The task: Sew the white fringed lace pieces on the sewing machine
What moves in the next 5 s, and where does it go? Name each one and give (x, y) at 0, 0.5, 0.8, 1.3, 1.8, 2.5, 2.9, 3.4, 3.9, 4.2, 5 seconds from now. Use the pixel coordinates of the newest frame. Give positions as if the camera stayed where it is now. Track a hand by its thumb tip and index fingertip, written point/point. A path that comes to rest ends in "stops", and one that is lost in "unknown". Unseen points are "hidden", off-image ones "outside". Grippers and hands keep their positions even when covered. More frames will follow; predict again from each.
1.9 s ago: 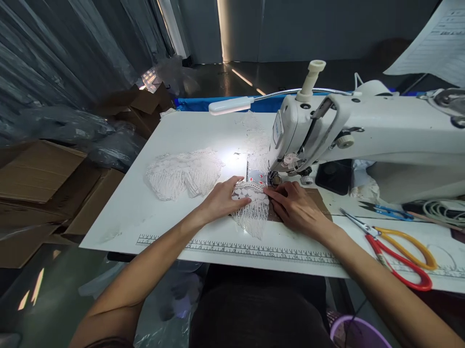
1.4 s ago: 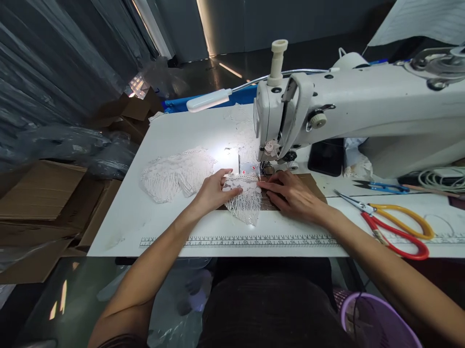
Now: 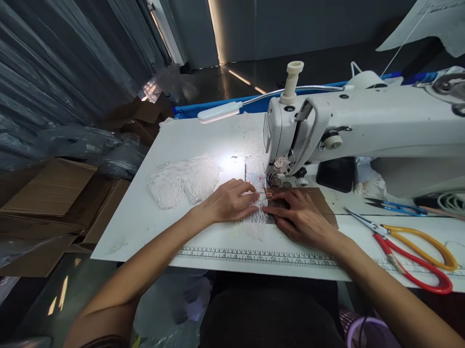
white fringed lace piece: (254, 207) (250, 208) (250, 209) (252, 210) (251, 212) (253, 210) (254, 211) (254, 209) (253, 210) (257, 211) (263, 213)
left hand: (258, 207)/(258, 199) (250, 189)/(249, 188) (256, 190)/(250, 185) (260, 197)/(258, 194) (264, 200)/(261, 177) (262, 196)/(260, 175) (262, 197)/(259, 173) (263, 193)/(258, 173) (262, 195)/(260, 175) (265, 193)/(264, 180) (261, 193)/(264, 200)
right hand: (278, 219)/(262, 210) (278, 218)/(262, 212) (277, 219)/(262, 213) (266, 207)/(260, 189) (261, 196)/(259, 184) (265, 192)/(264, 181) (262, 193)/(264, 178) (263, 190)/(265, 179) (257, 210)/(257, 193) (264, 214)/(273, 217) (277, 211)/(262, 204)

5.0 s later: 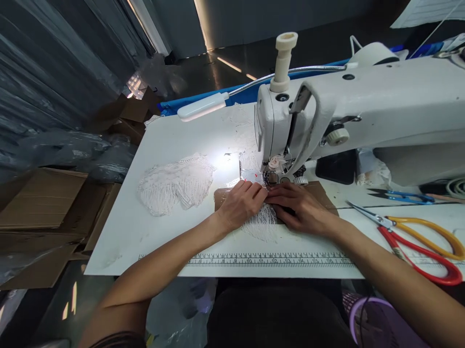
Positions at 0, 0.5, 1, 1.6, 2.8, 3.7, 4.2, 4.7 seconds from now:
left hand: (258, 193)/(262, 198) (264, 207)/(265, 192) (262, 212)/(265, 192) (258, 214)/(264, 192) (246, 211)/(265, 191) (237, 209)/(263, 194) (254, 206)/(264, 194) (264, 206)/(265, 192)
right hand: (276, 211)/(259, 205) (285, 213)/(273, 215) (286, 215)/(274, 220) (282, 226)/(267, 230) (279, 216)/(265, 217) (278, 229)/(261, 230) (283, 230)/(268, 234) (279, 232)/(267, 234)

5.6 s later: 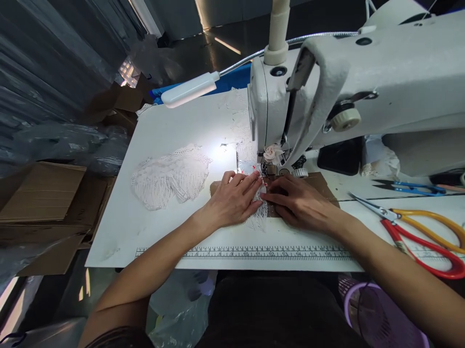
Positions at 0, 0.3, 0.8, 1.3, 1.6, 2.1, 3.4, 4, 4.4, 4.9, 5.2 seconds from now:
white fringed lace piece: (259, 204) (255, 202) (258, 203) (257, 204) (257, 203) (257, 203) (256, 200) (256, 198) stops
right hand: (276, 204)/(259, 200) (290, 186)/(274, 181) (280, 201)/(263, 196) (276, 202)/(263, 198) (279, 203)/(263, 195) (277, 203)/(261, 195) (277, 197)/(263, 191) (278, 197)/(262, 185) (277, 199)/(262, 189) (276, 199)/(262, 190) (282, 195)/(267, 185)

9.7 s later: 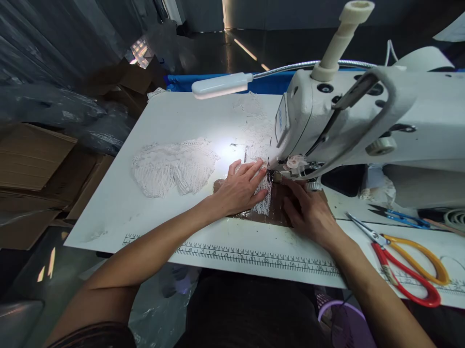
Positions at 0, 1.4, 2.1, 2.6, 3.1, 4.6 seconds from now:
white fringed lace piece: (260, 193) (260, 196) (260, 191) (259, 186) (257, 186) (255, 182)
left hand: (267, 191)/(267, 176) (260, 196)/(263, 195) (261, 207)/(261, 207) (262, 206)/(259, 209) (255, 211)/(258, 211) (261, 209)/(267, 192)
right hand: (285, 199)/(279, 178) (273, 210)/(264, 195) (282, 199)/(268, 186) (279, 202)/(268, 190) (279, 206)/(265, 198) (278, 201)/(267, 188)

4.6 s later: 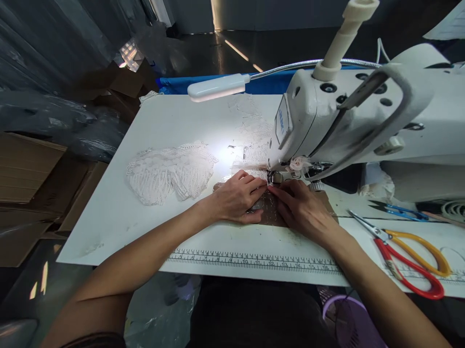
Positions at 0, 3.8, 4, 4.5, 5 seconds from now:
white fringed lace piece: (256, 184) (254, 162) stops
white fringed lace piece: hidden hidden (196, 174) (252, 234) (240, 223)
white fringed lace piece: hidden hidden hidden (286, 235) (362, 273)
left hand: (263, 211)/(268, 193) (161, 162)/(167, 164) (216, 193)/(218, 199) (258, 208)/(248, 204) (255, 250)/(247, 233)

